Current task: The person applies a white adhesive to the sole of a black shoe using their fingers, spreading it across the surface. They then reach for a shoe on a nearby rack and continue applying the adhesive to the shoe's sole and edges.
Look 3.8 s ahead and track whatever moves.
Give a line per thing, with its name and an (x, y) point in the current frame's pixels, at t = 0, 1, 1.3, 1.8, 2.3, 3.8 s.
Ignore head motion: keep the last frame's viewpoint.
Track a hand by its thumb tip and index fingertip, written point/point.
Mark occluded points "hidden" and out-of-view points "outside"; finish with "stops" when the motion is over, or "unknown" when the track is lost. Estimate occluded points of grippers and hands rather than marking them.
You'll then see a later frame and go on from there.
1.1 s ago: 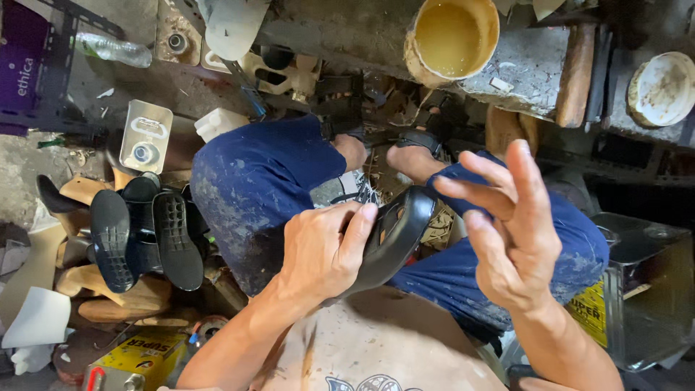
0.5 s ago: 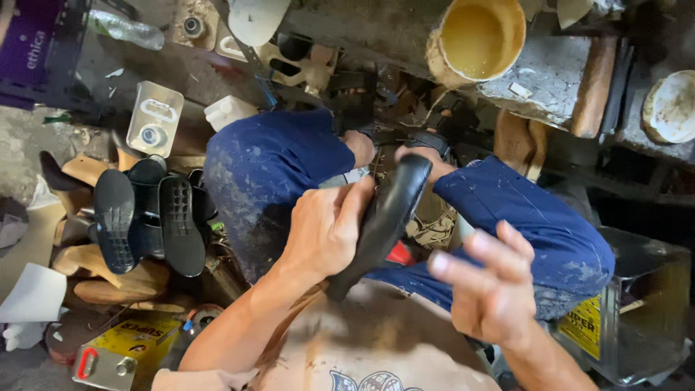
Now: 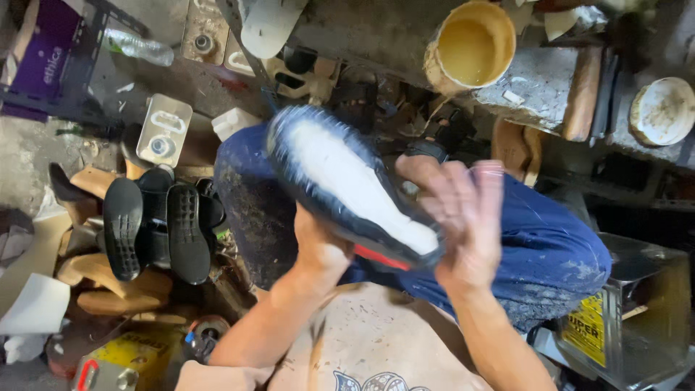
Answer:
black shoe with white insole: (350, 187) (351, 229) (349, 222) (376, 255) (372, 246) (337, 208)
left hand: (335, 202)/(340, 174) (326, 204)/(364, 197) (325, 199)/(358, 200) (348, 231)/(385, 203) (346, 224)/(378, 198) (311, 190)/(356, 196)
right hand: (470, 196)/(474, 177) (447, 102)/(469, 76) (484, 155)/(492, 119) (437, 259)/(413, 205) (403, 349)/(384, 288) (444, 119)/(462, 60)

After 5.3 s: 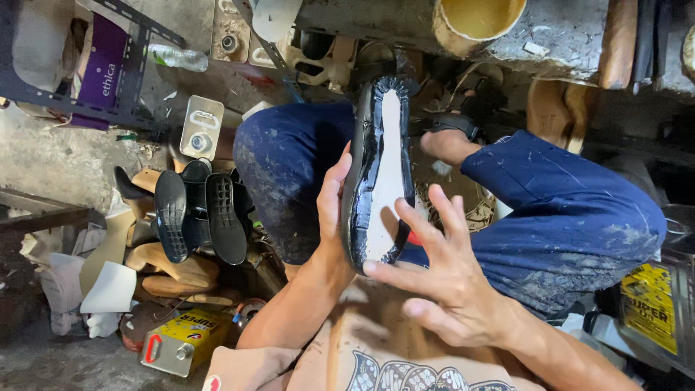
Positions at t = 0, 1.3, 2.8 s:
black shoe with white insole: (378, 174) (376, 201) (383, 229)
left hand: (350, 160)/(369, 147) (346, 191)/(366, 155) (357, 214)/(392, 179)
right hand: (409, 303)/(372, 267) (460, 169)/(443, 116) (467, 207)/(446, 157)

